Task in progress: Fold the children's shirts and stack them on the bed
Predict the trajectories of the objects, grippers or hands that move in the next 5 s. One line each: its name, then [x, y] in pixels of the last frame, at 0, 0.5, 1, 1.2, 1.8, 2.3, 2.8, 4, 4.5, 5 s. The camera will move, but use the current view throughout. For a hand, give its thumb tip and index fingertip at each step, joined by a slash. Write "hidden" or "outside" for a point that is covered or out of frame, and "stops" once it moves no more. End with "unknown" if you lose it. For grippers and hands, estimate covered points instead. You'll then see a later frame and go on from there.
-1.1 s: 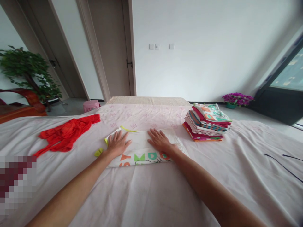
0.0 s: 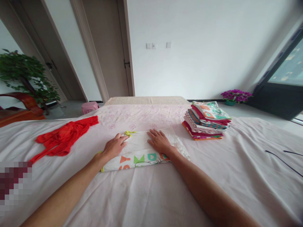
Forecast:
white printed child's top with yellow straps: [141, 151] [142, 151] [143, 153] [143, 153] [144, 153] [147, 152] [147, 152] [142, 154] [137, 155] [133, 158]
left hand: [125, 141]/[128, 136] [122, 138]/[122, 133] [117, 143]/[118, 143] [115, 146]/[117, 146] [123, 145]/[130, 142] [134, 155]/[134, 144] [133, 156]/[133, 144] [132, 157]/[136, 150] [129, 155]/[134, 151] [121, 151]/[127, 146]
right hand: [149, 140]/[148, 132] [165, 132]/[159, 126] [174, 136]/[169, 134] [175, 139]/[172, 139] [169, 139]/[164, 135] [166, 149]/[165, 138] [175, 141]/[177, 138] [155, 141]/[156, 141] [137, 147]/[139, 146] unknown

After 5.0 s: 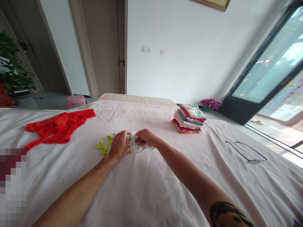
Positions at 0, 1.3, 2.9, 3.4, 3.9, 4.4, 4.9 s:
white printed child's top with yellow straps: [135, 144] [146, 140] [138, 141] [141, 139] [149, 134] [196, 98] [196, 109]
left hand: [126, 138]/[130, 134] [140, 144]/[142, 138] [136, 145]/[136, 147] [135, 144]/[136, 147] [133, 139]/[133, 141] stops

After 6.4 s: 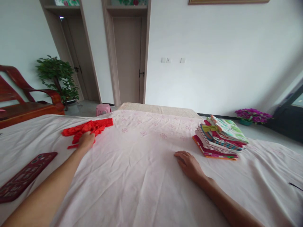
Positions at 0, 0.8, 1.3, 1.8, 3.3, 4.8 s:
red child's T-shirt: [88, 130] [146, 158] [165, 166] hidden [145, 191] [156, 146]
left hand: [97, 136]/[96, 138] [122, 147]/[121, 146] [119, 125]/[117, 121] [149, 143]/[150, 128] [116, 159]/[106, 165] [111, 96]/[109, 96]
right hand: [180, 160]/[175, 157] [165, 168]/[160, 160] [180, 145]/[175, 140] [166, 130]/[163, 131] [157, 152]/[153, 151] [225, 104]/[215, 107]

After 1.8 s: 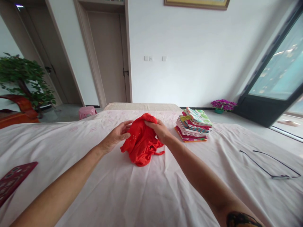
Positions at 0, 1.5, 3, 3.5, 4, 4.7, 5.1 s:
red child's T-shirt: [142, 140] [125, 167] [131, 133] [143, 145] [145, 141] [142, 149] [140, 150]
left hand: [131, 135]/[133, 122] [104, 155]/[95, 162] [90, 96]/[89, 96] [120, 121]/[119, 120] [121, 167]/[126, 159] [119, 146]/[117, 150] [112, 134]/[108, 135]
right hand: [145, 122]/[144, 123] [143, 143]/[139, 143] [182, 96]/[178, 99] [158, 116]/[158, 116] [168, 156]/[163, 154] [167, 136]/[165, 135] [163, 131]/[165, 132]

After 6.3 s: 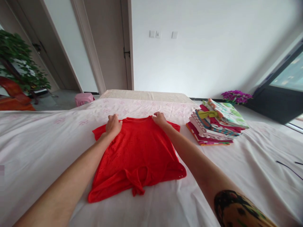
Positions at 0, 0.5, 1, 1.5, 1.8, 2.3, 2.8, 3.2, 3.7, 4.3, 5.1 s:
red child's T-shirt: [138, 151] [139, 148] [139, 152] [139, 154] [139, 154] [140, 157] [140, 161] [140, 159] [137, 157] [133, 157] [134, 157]
left hand: [121, 121]/[118, 116] [119, 138]/[121, 132] [128, 184]/[139, 181] [130, 164]/[130, 160] [135, 182]/[146, 176] [113, 199]/[126, 190] [93, 210]/[102, 211] [134, 165]/[135, 150] [112, 159]/[115, 154] [106, 159]/[111, 153] [106, 158]/[112, 147]
right hand: [154, 117]/[154, 116] [162, 132]/[160, 126] [161, 186]/[146, 186] [157, 162]/[158, 166] [162, 157]/[161, 155] [173, 184]/[160, 172] [196, 198]/[179, 199] [151, 168]/[144, 152] [153, 155]/[148, 154] [124, 121]/[125, 117] [125, 132]/[126, 120]

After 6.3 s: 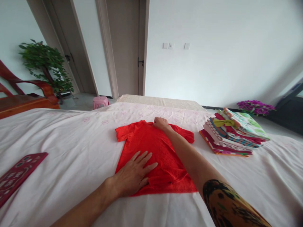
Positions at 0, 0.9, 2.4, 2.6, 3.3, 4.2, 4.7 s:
red child's T-shirt: [155, 156] [156, 155] [151, 156] [151, 156] [157, 160] [168, 158] [167, 157]
left hand: [148, 180]/[159, 165] [150, 176]/[156, 163] [120, 129]/[115, 128] [124, 124]/[120, 123] [128, 156]/[121, 157] [167, 165]/[165, 166] [164, 171]/[167, 168]
right hand: [155, 123]/[155, 122] [172, 133]/[176, 128] [158, 147]/[158, 137] [158, 147]/[158, 137] [158, 136]/[158, 138] unknown

